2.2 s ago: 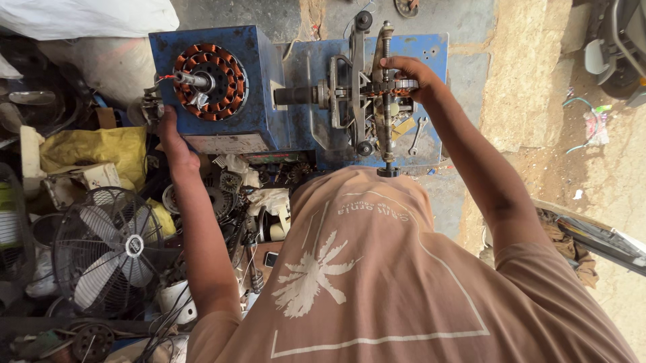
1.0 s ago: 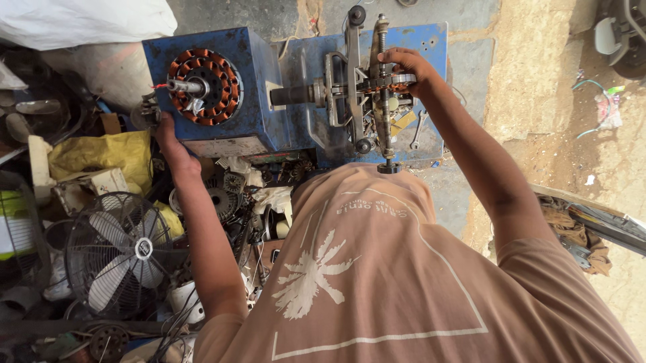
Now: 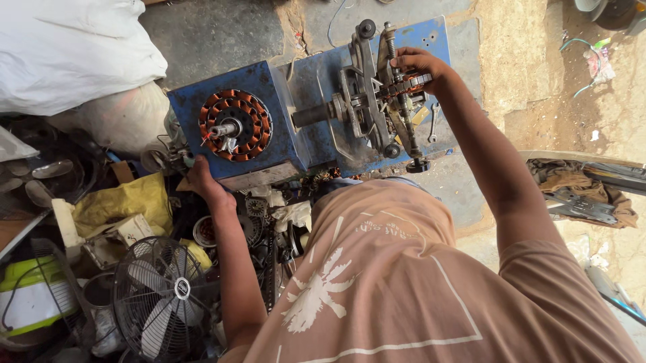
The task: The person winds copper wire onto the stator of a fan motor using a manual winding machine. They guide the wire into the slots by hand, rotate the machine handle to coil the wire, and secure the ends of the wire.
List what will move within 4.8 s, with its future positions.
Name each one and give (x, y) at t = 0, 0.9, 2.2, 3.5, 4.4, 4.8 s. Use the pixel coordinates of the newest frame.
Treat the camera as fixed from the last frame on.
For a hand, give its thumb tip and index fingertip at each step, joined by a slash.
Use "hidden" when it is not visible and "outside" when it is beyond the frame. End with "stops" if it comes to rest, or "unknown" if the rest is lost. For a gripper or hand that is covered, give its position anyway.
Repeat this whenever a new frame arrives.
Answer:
partly wound steel stator: (407, 86) (388, 91) stops
left hand: (197, 160)/(197, 155) (178, 168)/(183, 157) stops
right hand: (394, 63)/(394, 56) (377, 68)/(373, 58) stops

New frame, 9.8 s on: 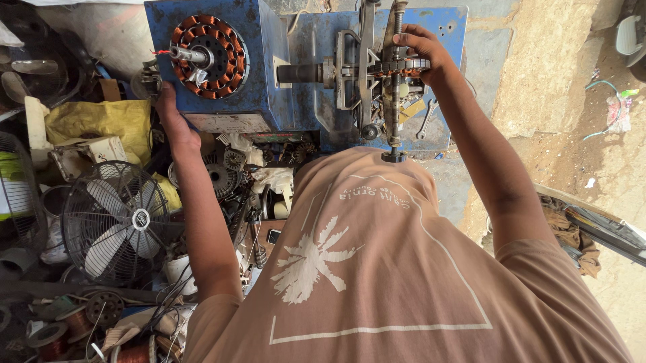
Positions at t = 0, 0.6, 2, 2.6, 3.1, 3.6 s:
partly wound steel stator: (403, 67) (402, 65) (410, 73) (412, 71) (412, 70) (428, 70)
left hand: (164, 87)/(174, 76) (219, 117)/(194, 110) (377, 93)/(379, 75) (405, 82)/(390, 89) (394, 105)/(397, 112) (390, 78)/(397, 76)
right hand: (398, 41)/(398, 29) (415, 63)/(434, 47) (401, 78)/(417, 55) (409, 79)/(424, 58) (413, 80)/(425, 59) (405, 106)/(413, 82)

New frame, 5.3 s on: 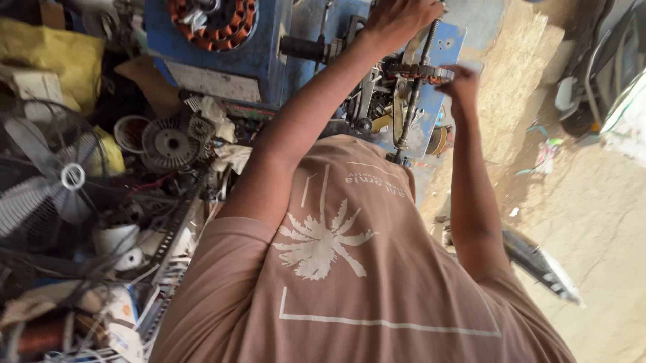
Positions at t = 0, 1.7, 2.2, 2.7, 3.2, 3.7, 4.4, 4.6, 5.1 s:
partly wound steel stator: (422, 73) (404, 73) (406, 73) (419, 71) (417, 71) (413, 74) (411, 65) (410, 74) (405, 71)
right hand: (447, 72)/(441, 65) (420, 74)/(407, 66) (409, 72)/(400, 64) (481, 29)/(462, 30) (453, 27)/(440, 37) (443, 32)/(435, 44) (428, 32)/(421, 41) (427, 35)/(420, 45) (423, 35)/(414, 45)

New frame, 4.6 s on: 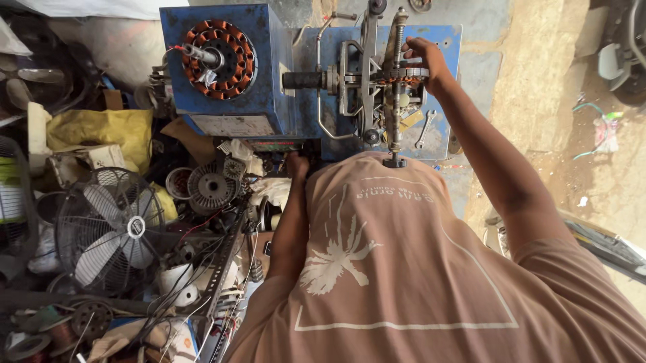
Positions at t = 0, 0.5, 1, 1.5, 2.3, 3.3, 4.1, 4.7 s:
left hand: (301, 148)/(299, 145) (159, 127)/(166, 119) (169, 83)/(180, 76) (172, 83)/(177, 77) (169, 80)/(177, 72) stops
right hand: (410, 36)/(406, 47) (405, 37)/(401, 48) (403, 37)/(398, 43) (389, 51)/(396, 36) (390, 57)/(397, 40) stops

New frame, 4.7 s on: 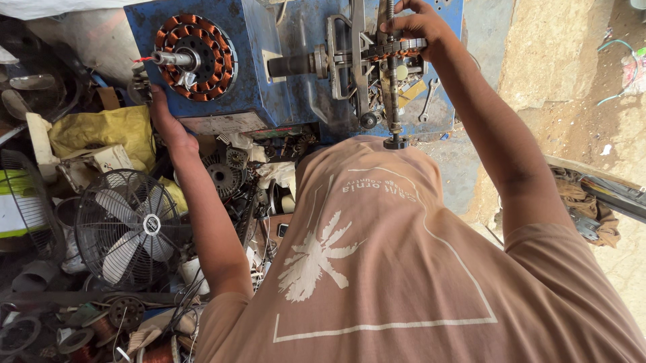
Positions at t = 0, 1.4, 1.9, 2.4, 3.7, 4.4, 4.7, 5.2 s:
right hand: (387, 31)/(398, 12) (386, 33)/(395, 11) (387, 32)/(396, 8) (388, 33)/(396, 7) (390, 33)/(394, 3) (404, 4)/(404, 5) (400, 9)/(404, 4) (400, 11)/(408, 2)

